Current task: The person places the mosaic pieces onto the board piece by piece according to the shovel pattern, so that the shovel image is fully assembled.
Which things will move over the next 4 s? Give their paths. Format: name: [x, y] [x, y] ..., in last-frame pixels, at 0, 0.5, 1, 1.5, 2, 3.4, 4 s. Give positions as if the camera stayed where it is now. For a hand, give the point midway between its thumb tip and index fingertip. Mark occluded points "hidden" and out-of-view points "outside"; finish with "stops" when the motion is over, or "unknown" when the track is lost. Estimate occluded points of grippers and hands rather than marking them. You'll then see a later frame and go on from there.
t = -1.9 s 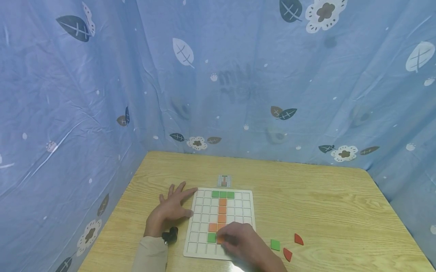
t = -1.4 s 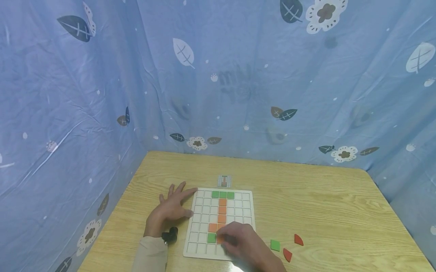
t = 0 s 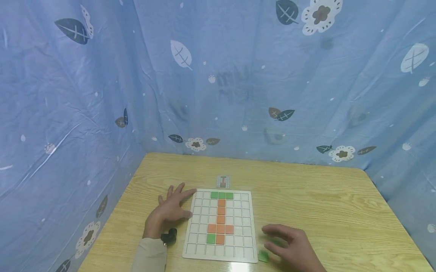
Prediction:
green square tile: [275, 243] [275, 243] [275, 243] [274, 245] [274, 245] [249, 234] [236, 238]
right hand: [264, 240] [280, 245] [277, 248] [276, 248] [277, 247] [253, 235] [240, 239]

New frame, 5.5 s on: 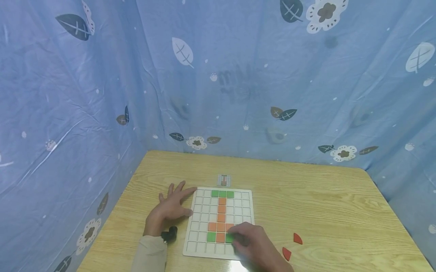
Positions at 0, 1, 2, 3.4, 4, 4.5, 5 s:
green square tile: [263, 255] [263, 255] [263, 255] [263, 252] [262, 251] [261, 250] [249, 244]
right hand: [232, 241] [246, 231] [272, 246] [266, 255] [264, 254] [263, 253] [254, 246]

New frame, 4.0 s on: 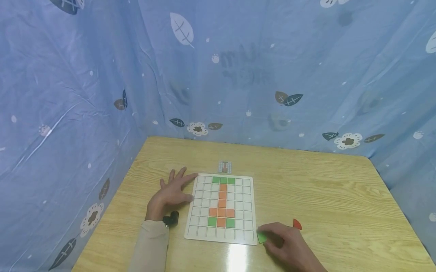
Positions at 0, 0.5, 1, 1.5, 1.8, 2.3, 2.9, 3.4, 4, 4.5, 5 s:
green square tile: [262, 237] [261, 236] [249, 231] [232, 230] [225, 231] [222, 232] stops
right hand: [264, 241] [263, 240] [254, 233] [235, 233] [227, 235] [223, 236] [222, 237] [220, 235] [227, 229] [260, 214] [286, 226]

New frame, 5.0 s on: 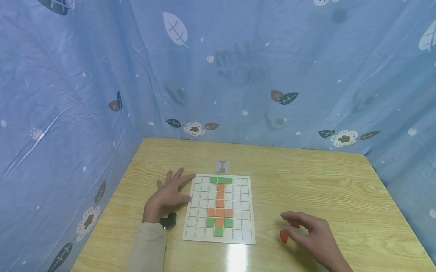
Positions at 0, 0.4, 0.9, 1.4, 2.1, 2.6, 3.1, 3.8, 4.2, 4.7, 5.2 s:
red quarter-circle tile: [283, 236] [283, 236] [283, 236] [284, 236] [273, 228] [245, 217] [223, 219] [210, 227] [209, 230] stops
right hand: [284, 224] [290, 235] [289, 239] [287, 240] [276, 232] [248, 221] [225, 221] [210, 232] [209, 234] stops

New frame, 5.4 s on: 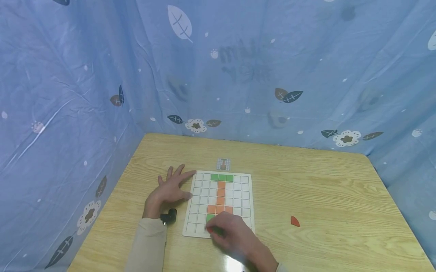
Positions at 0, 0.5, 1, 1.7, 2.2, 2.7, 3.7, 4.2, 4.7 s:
right hand: [209, 234] [208, 233] [208, 233] [236, 217] [269, 216] [286, 219] [295, 222] stops

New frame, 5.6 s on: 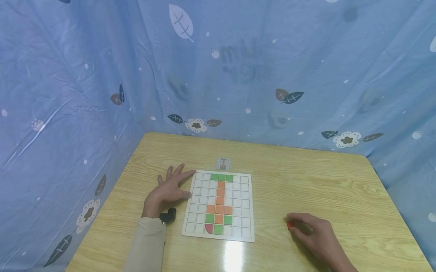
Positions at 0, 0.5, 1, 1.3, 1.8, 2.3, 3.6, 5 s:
red quarter-circle tile: [290, 225] [289, 224] [286, 222] [279, 219] [254, 222] [232, 228] hidden hidden
right hand: [291, 226] [288, 226] [286, 223] [279, 223] [254, 225] [232, 234] [224, 233] unknown

